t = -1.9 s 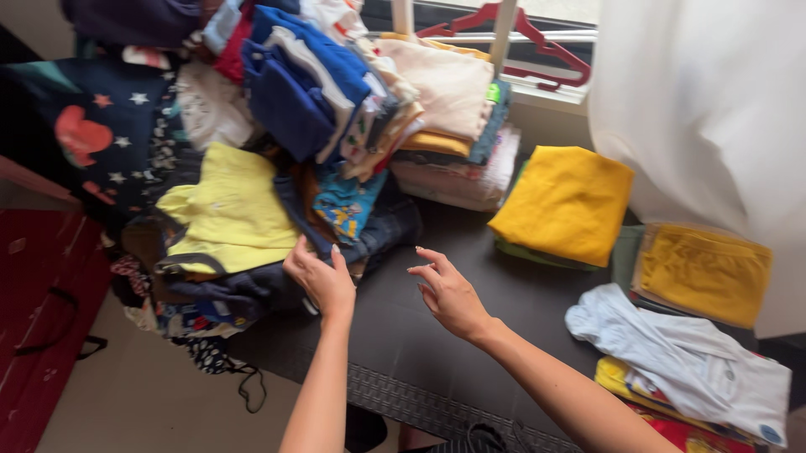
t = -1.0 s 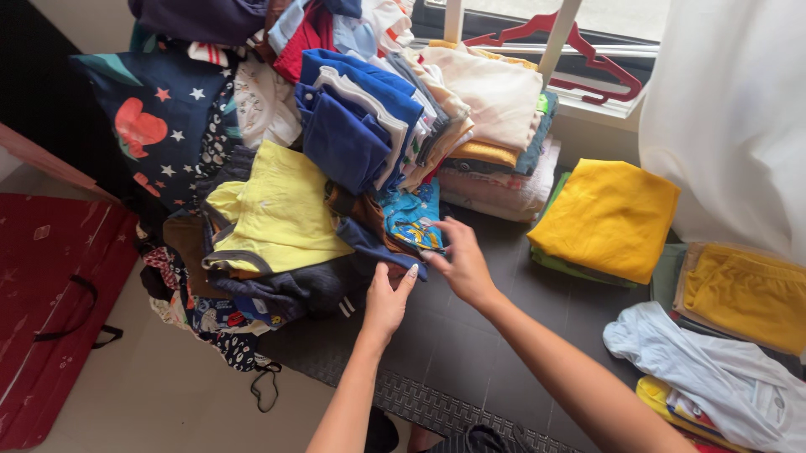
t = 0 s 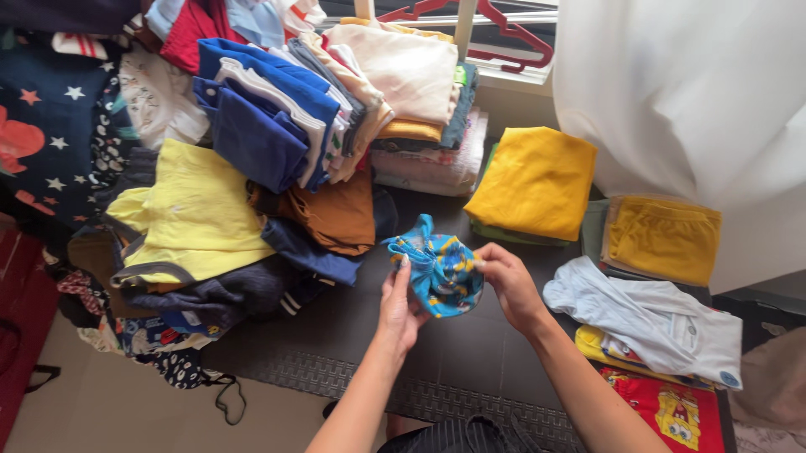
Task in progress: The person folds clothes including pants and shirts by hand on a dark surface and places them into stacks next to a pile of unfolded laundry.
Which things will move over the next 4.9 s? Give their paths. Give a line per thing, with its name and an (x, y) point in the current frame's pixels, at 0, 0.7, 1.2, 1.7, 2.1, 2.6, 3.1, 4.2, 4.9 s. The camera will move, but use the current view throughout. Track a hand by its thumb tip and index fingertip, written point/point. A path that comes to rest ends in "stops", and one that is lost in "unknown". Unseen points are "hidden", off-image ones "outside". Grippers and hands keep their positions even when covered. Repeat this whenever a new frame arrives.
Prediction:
light blue cartoon-print pants: (440, 271) (484, 318) (482, 321) (490, 326) (439, 313) (431, 304) (438, 302) (449, 313) (442, 316)
left hand: (403, 266)/(406, 265) (485, 310)/(472, 298) (464, 313)/(447, 305) (427, 291)/(439, 302) (388, 308)/(383, 317) (366, 314)/(355, 312) (367, 315)/(359, 321) (411, 332)/(414, 316) (371, 319)/(352, 311)
right hand: (478, 263)/(473, 262) (493, 307)/(488, 280) (487, 307)/(482, 294) (571, 323)/(551, 309) (488, 281)/(486, 254) (502, 318)/(503, 284) (557, 323)/(553, 316) (465, 349)/(469, 314) (494, 291)/(509, 294)

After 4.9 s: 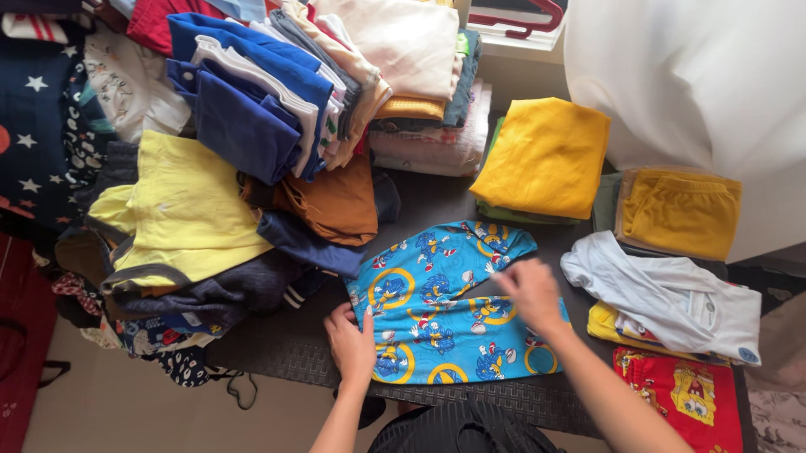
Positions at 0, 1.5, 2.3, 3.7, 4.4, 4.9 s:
light blue cartoon-print pants: (443, 308) (448, 290) (440, 296) (454, 312) (448, 313) (454, 274)
left hand: (369, 313)/(349, 305) (370, 329)/(368, 326) (363, 331)/(360, 336) (366, 331)/(350, 322) (362, 324)/(352, 321) (353, 316)/(347, 304)
right hand: (495, 279)/(511, 281) (528, 306)/(536, 285) (531, 289)/(540, 276) (549, 296)/(554, 274) (537, 256)/(545, 255) (556, 244)/(559, 235)

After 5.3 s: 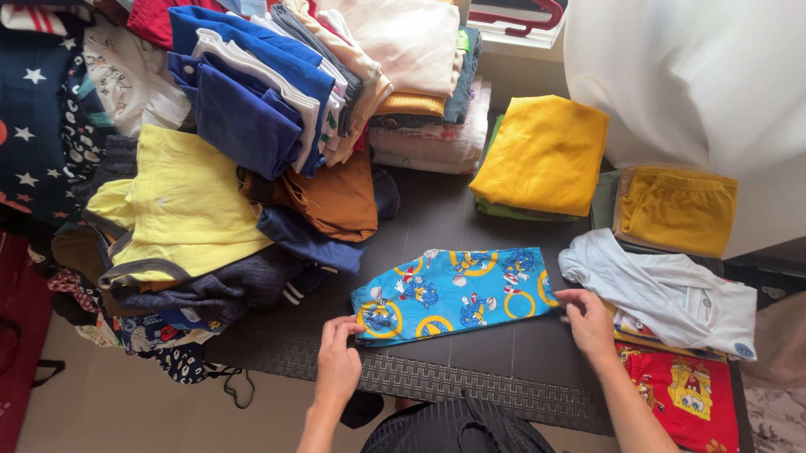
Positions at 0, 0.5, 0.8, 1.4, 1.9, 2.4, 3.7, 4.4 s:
light blue cartoon-print pants: (453, 296) (455, 294) (449, 296) (446, 296) (454, 292) (455, 290) (514, 224) (475, 298)
left hand: (350, 344)/(360, 327) (367, 324)/(344, 314) (363, 329)/(349, 312) (393, 326)/(383, 290) (437, 309)/(434, 277) (436, 281)/(425, 246) (469, 235)/(472, 211) (447, 329)/(454, 319)
right hand: (569, 305)/(560, 295) (557, 285)/(565, 284) (552, 295)/(563, 282) (479, 289)/(483, 249) (474, 301)/(483, 264) (508, 301)/(524, 269) (566, 257)/(575, 239) (510, 334)/(506, 311)

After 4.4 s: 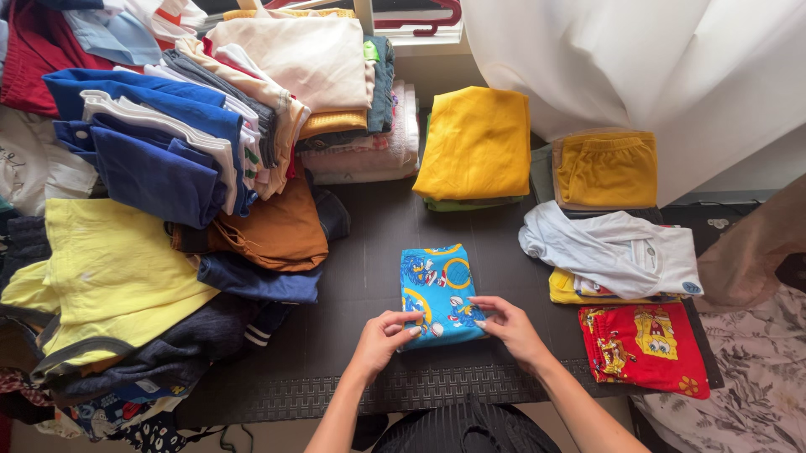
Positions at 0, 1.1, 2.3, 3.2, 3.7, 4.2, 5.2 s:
light blue cartoon-print pants: (440, 296) (436, 307) (449, 318) (448, 326) (429, 324) (439, 335) (591, 342)
left hand: (417, 332)/(423, 320) (435, 311)/(427, 274) (411, 348)/(430, 313) (441, 340)/(433, 297) (407, 281)/(421, 248) (419, 309)/(400, 275) (583, 347)/(570, 335)
right hand: (479, 323)/(472, 301) (438, 326)/(442, 281) (503, 353)/(481, 325) (467, 335)/(464, 299) (469, 354)/(485, 346) (479, 346)/(492, 335) (660, 347)/(660, 321)

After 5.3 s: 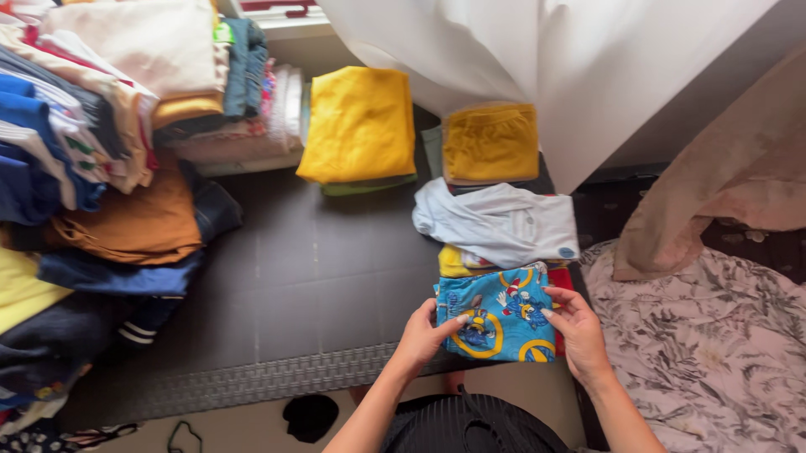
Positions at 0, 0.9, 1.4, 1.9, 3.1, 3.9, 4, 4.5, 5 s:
light blue cartoon-print pants: (496, 315) (542, 316) (563, 315) (520, 312) stops
navy blue sweatpants: (120, 273) (120, 273) (120, 273) (120, 273) (120, 273) (145, 279) (145, 277) (121, 292) (180, 315)
brown shorts: (132, 221) (132, 221) (132, 221) (132, 221) (132, 221) (132, 221) (154, 218) (131, 184) (175, 192)
left hand: (465, 317)/(458, 306) (501, 313)/(483, 310) (468, 308)/(455, 308) (287, 311)/(274, 305) (39, 332)/(9, 333) (126, 279)/(141, 296) (129, 289)/(144, 310) (147, 340)/(147, 371) (226, 389)/(218, 394)
right hand: (546, 312)/(546, 291) (585, 314)/(583, 290) (509, 303)/(499, 286) (341, 305)/(323, 294) (162, 332)/(142, 287) (166, 302)/(137, 255) (175, 291)/(133, 245) (174, 244)/(121, 217) (191, 259)/(179, 209)

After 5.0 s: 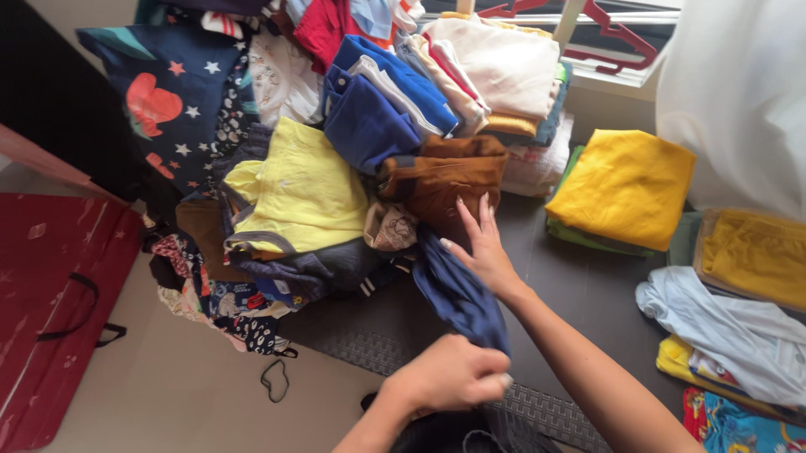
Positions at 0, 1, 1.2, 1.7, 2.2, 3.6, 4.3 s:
navy blue sweatpants: (461, 296) (540, 336) (545, 341) (505, 322) (496, 331) (482, 366) (471, 359)
brown shorts: (447, 182) (471, 218) stops
left hand: (506, 384)/(484, 382) (461, 303)/(464, 292) (487, 371)/(509, 324) (408, 300)/(406, 297) (424, 339)/(408, 336) (414, 330)/(388, 295) (382, 317)/(371, 313)
right hand: (444, 245)/(457, 200) (594, 321)/(584, 303) (596, 332)/(613, 308) (633, 324)/(624, 308) (601, 342)/(606, 332) (580, 359)/(595, 336) (592, 342)/(609, 320)

